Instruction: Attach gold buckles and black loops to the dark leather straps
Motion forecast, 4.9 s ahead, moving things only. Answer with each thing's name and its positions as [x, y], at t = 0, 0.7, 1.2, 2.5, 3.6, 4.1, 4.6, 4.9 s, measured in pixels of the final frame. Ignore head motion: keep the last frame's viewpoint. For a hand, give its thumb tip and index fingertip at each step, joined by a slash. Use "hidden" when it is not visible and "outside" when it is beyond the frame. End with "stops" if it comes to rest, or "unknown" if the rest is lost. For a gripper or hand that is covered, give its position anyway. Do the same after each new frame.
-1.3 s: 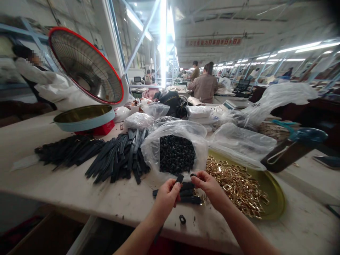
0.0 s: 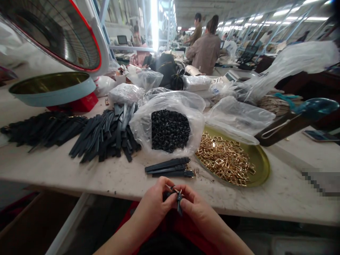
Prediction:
dark leather strap: [175, 200] [176, 214] [178, 226] [180, 174] hidden hidden hidden hidden
dark leather strap: hidden hidden hidden hidden hidden [116, 148] [151, 213] [136, 220]
gold buckle: [178, 193] [193, 207] hidden hidden hidden hidden hidden hidden
left hand: [177, 194]/[174, 190] [180, 220]/[181, 218] [179, 236]/[187, 224] [183, 179]/[180, 180] [113, 177]/[117, 174] [119, 167]/[118, 173] [119, 232]/[119, 237] [130, 185]/[130, 184]
right hand: [180, 199]/[175, 191] [187, 216]/[190, 215] [182, 224]/[180, 222] [186, 173]/[183, 169] [173, 208]/[169, 205] [166, 210]/[162, 211] [173, 192]/[176, 198] outside/[152, 253]

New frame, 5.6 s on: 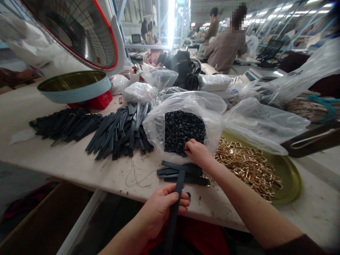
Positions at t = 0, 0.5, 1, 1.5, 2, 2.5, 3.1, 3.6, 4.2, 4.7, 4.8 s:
dark leather strap: [174, 208] [188, 193] [192, 214] [197, 215] [192, 217] [187, 235] [187, 208] [187, 210] [192, 230] [198, 219] [197, 219]
small black loop: [187, 148] [201, 189] [197, 210] [195, 218] [196, 208] hidden hidden hidden hidden hidden hidden
gold buckle: hidden hidden hidden hidden [234, 163] [240, 179] [197, 212] [196, 218] [195, 226] [193, 223] [193, 223]
left hand: [183, 193]/[185, 188] [188, 197]/[191, 185] [191, 219]/[195, 231] [196, 226]/[197, 206] [199, 207]/[203, 209] [199, 224]/[205, 213] [201, 216]/[198, 212] [197, 218]/[196, 224] [196, 235]/[196, 251] [196, 223]/[190, 229] [196, 222]/[189, 228]
right hand: [188, 151]/[186, 152] [206, 189]/[199, 181] [201, 212]/[198, 206] [200, 216]/[196, 214] [238, 163]/[240, 163] [237, 181]/[237, 180] [200, 218]/[196, 206] [193, 226]/[191, 216] [200, 227]/[196, 220] [205, 212]/[198, 220] [205, 211]/[199, 219]

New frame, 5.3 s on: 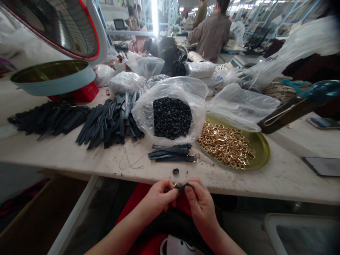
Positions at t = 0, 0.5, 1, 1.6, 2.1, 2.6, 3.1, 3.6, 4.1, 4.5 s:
dark leather strap: [182, 190] [174, 193] [163, 175] [175, 184] [176, 193] [174, 193] [179, 188] [183, 207] [183, 209] [185, 201]
small black loop: [176, 171] [176, 171] [175, 176] [181, 180] [180, 191] [178, 192] hidden hidden hidden hidden
gold buckle: [176, 186] [168, 191] [155, 179] [164, 186] [173, 193] [181, 186] [189, 183] [193, 194] [197, 206] [198, 202]
left hand: [181, 190]/[173, 194] [175, 196]/[172, 183] [164, 177]/[162, 181] [178, 185]/[174, 196] [173, 195]/[176, 186] [175, 191]/[170, 190] [180, 195]/[186, 189] [182, 213]/[188, 204] [183, 215]/[184, 220] [184, 206]/[183, 214]
right hand: [186, 187]/[182, 191] [186, 189]/[176, 198] [178, 176]/[175, 178] [181, 181]/[184, 178] [186, 187]/[178, 191] [178, 193]/[178, 196] [184, 185]/[183, 185] [189, 207]/[186, 210] [189, 206]/[184, 204] [190, 200]/[184, 194]

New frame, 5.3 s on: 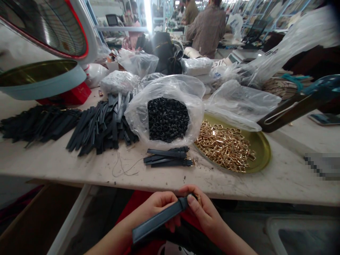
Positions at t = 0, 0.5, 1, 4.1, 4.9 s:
dark leather strap: [161, 220] [157, 225] [179, 213] hidden hidden
small black loop: [184, 203] [180, 213] hidden hidden hidden
gold buckle: [195, 198] [196, 211] [190, 207] hidden hidden
left hand: [182, 209]/[178, 216] [178, 208]/[178, 230] [178, 218]/[177, 231] [101, 222]/[105, 228] [123, 182]/[121, 187]
right hand: [189, 198]/[181, 194] [188, 210]/[178, 197] [186, 212]/[178, 195] [181, 181]/[179, 172] [179, 180]/[178, 172]

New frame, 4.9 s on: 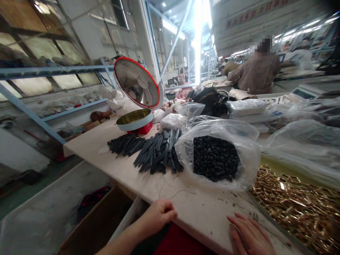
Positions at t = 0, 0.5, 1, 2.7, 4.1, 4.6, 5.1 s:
dark leather strap: hidden hidden hidden [246, 126] [217, 122] [220, 123] [201, 130]
metal thread snips: hidden hidden hidden hidden hidden [240, 135] [281, 159]
plastic bag of black loops: [216, 154] [216, 154] [216, 154] hidden [205, 151] stops
right hand: [231, 231]/[228, 220] [234, 222]/[226, 213] [233, 231]/[226, 213] unknown

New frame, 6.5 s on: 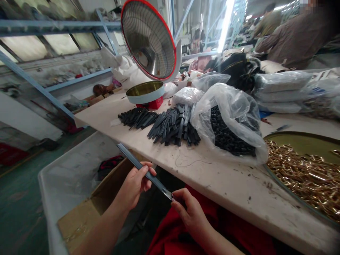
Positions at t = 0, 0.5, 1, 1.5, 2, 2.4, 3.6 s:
dark leather strap: [142, 169] [137, 168] [127, 187] [138, 190] [177, 156] [159, 148] hidden
metal thread snips: [169, 196] [171, 191] [182, 188] [184, 193] [208, 175] [218, 171] [185, 166]
left hand: [150, 167]/[151, 166] [144, 166]/[146, 165] [151, 188]/[151, 187] [158, 194]/[163, 193] [177, 157]/[177, 158] [168, 144]/[165, 146] unknown
right hand: [174, 203]/[173, 200] [173, 196]/[173, 197] [185, 193]/[185, 193] [190, 196]/[189, 195] [210, 180]/[208, 181] [221, 176]/[217, 177] [190, 168]/[189, 169]

